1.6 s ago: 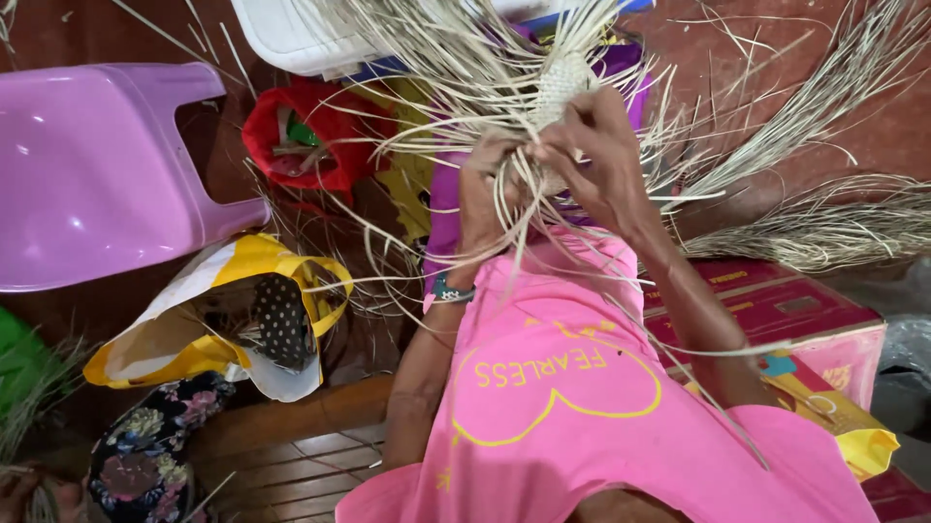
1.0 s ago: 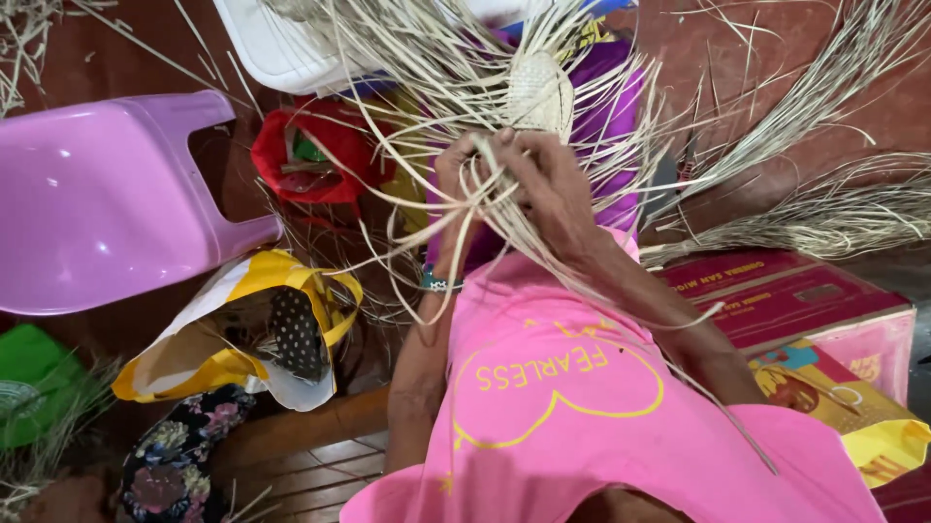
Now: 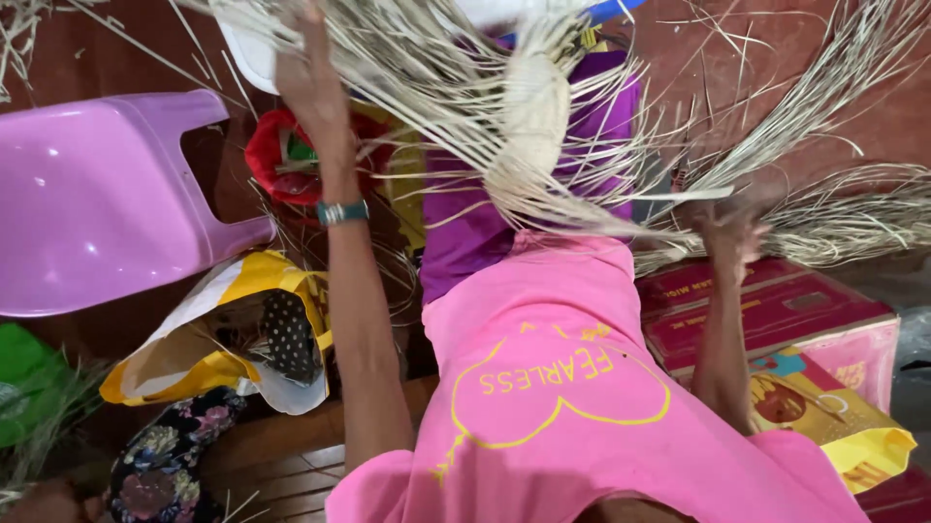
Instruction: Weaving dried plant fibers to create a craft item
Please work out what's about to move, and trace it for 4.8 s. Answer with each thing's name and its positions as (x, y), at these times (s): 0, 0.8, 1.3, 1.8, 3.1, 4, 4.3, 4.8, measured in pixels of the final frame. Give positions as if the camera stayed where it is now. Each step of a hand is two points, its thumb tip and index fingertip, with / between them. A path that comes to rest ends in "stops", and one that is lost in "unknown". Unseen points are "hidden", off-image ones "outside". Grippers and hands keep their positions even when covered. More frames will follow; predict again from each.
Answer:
partly woven straw craft with loose strands: (529, 125) (492, 115) (489, 140) (498, 153) (487, 150) (499, 148) (502, 146) (485, 151)
left hand: (314, 23)/(319, 47) (490, 147)/(484, 179) (481, 159)/(461, 195) (481, 177)/(475, 176) (479, 209)/(447, 167) (461, 198)/(469, 203) (464, 199)/(470, 199) (462, 206)/(469, 203)
right hand: (703, 213)/(747, 208) (499, 135)/(504, 82) (395, 75)/(420, 91) unknown

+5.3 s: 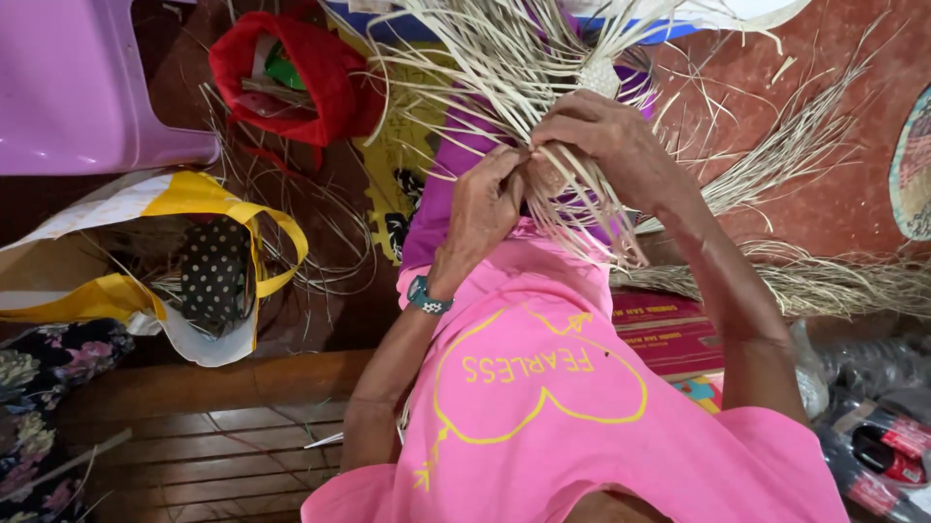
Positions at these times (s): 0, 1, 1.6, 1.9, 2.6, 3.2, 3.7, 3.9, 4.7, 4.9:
partly woven straw craft with loose strands: (585, 96) (590, 97) (589, 98) (582, 112) (587, 112) (584, 111) (595, 88) (595, 89) (596, 109) (600, 109)
left hand: (510, 179)/(532, 169) (521, 175)/(533, 164) (518, 175)/(538, 156) (528, 171)/(534, 155) (527, 190)/(540, 148) (538, 177)/(537, 145) (557, 171)/(558, 140) (559, 167)/(557, 139) (537, 134)/(546, 136) (530, 144)/(534, 130)
right hand: (544, 151)/(529, 140) (538, 155)/(534, 143) (533, 153)/(532, 141) (543, 173)/(540, 167) (557, 159)/(552, 155) (564, 153)/(551, 142) (541, 127)/(555, 116) (557, 132)/(566, 123) (530, 201)/(556, 139) (531, 182)/(538, 160)

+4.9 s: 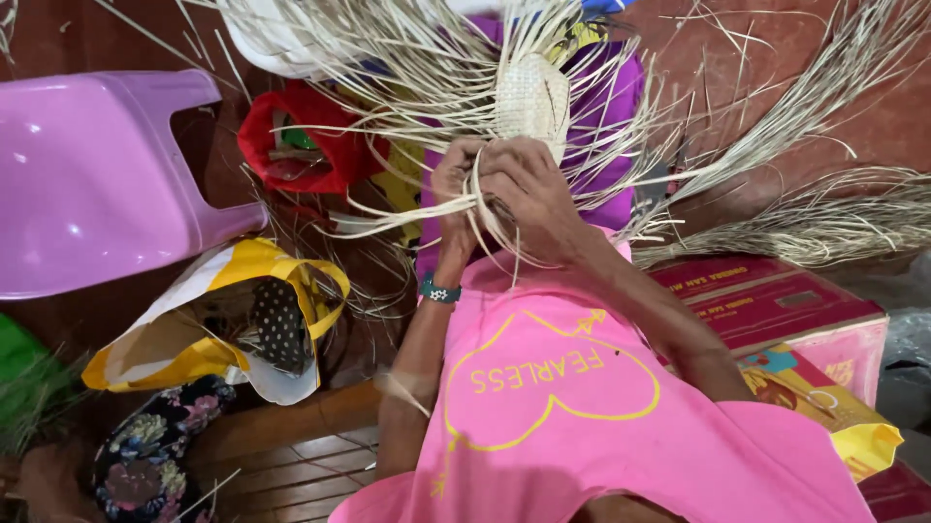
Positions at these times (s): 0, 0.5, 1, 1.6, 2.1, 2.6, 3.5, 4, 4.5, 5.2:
partly woven straw craft with loose strands: (529, 116) (539, 141) (508, 131) (495, 124) (488, 122) (481, 118) (488, 120) (526, 127) (505, 116) (510, 137)
left hand: (480, 163)/(486, 147) (338, 92)/(311, 76) (368, 144)/(397, 145) (478, 158)/(474, 159) (480, 168)/(461, 155) (480, 169)/(450, 161) (478, 168)/(465, 168) (483, 192)/(510, 170) (479, 169)/(480, 175) (464, 182)/(473, 185)
right hand: (471, 206)/(475, 183) (557, 203)/(565, 156) (644, 110)/(657, 83) (494, 155)/(472, 135) (498, 152)/(459, 147) (481, 150)/(462, 151) (476, 166)/(476, 156) (443, 213)/(423, 222) (478, 157)/(469, 150) (540, 156)/(539, 150)

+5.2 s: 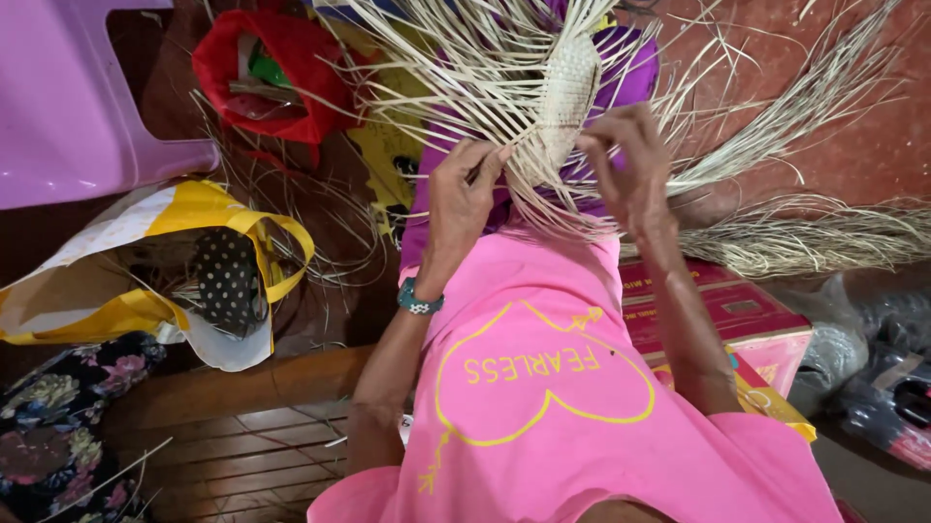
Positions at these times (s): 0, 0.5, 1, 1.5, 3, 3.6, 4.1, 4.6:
partly woven straw craft with loose strands: (560, 110) (559, 112) (559, 108) (561, 90) (558, 110) (558, 116) (554, 108) (556, 97)
left hand: (503, 153)/(511, 158) (503, 166)/(512, 163) (509, 173)/(518, 175) (505, 183)/(512, 177) (502, 174)/(511, 164) (516, 176)/(515, 161) (514, 175)/(509, 158) (514, 173)/(512, 144)
right hand: (581, 137)/(582, 131) (567, 248)/(587, 249) (544, 180)/(532, 162) (512, 165)/(509, 151) (516, 179)/(512, 174) (534, 163)/(537, 175) (516, 164)/(537, 154) (510, 151)/(517, 123)

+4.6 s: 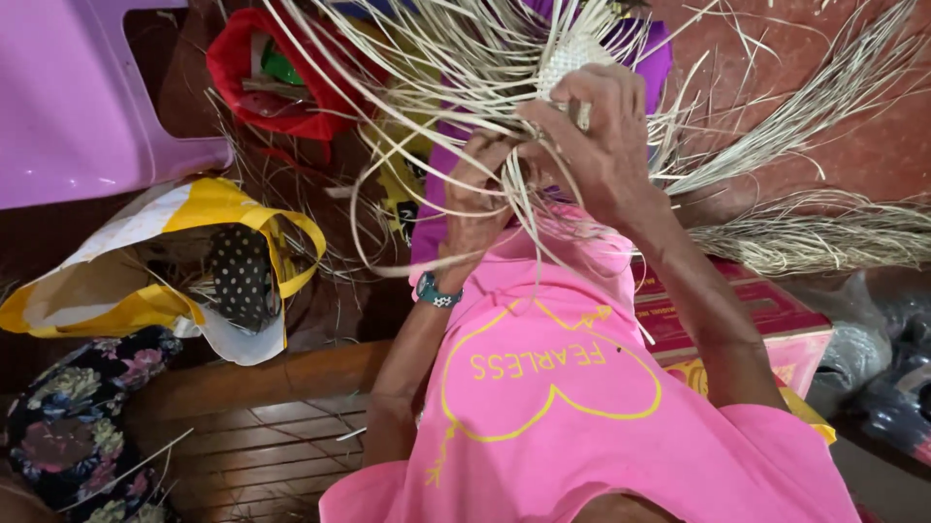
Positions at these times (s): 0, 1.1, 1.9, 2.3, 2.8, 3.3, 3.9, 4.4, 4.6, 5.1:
partly woven straw craft with loose strands: (564, 90) (560, 97) (564, 102) (569, 107) (572, 112) (577, 110) (568, 137) (575, 137) (573, 130) (581, 111)
left hand: (522, 168)/(520, 139) (538, 168)/(536, 138) (528, 144)/(531, 130) (534, 127)/(513, 106) outside (474, 158)/(477, 166) (531, 137)/(506, 118) (557, 138)/(544, 122) (559, 133)/(546, 124) (556, 131)/(522, 171)
right hand: (518, 145)/(524, 117) (545, 144)/(530, 133) (543, 189)/(551, 146) (523, 189)/(531, 176) (662, 193)/(650, 197) (693, 96)/(687, 89) (553, 100)/(578, 113) (562, 137)/(569, 108) (555, 139)/(558, 110) (652, 82)/(654, 69)

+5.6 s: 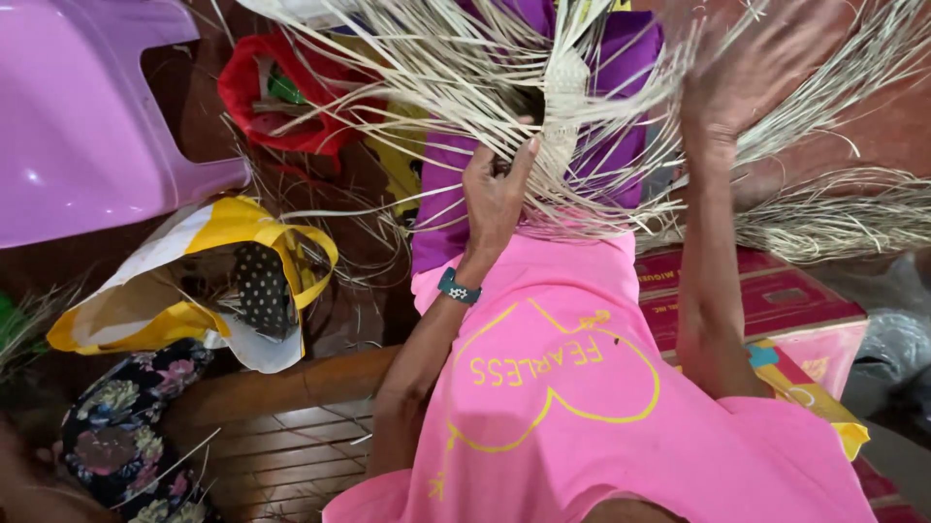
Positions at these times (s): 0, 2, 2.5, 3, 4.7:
left hand: (534, 142)/(513, 153) (503, 153)/(534, 120) (493, 142)/(525, 105) (546, 130)/(537, 104) (531, 99)/(532, 107)
right hand: (706, 16)/outside (740, 74)/(834, 30) (505, 94)/(507, 75) (551, 75)/(548, 83) (592, 90)/(582, 110)

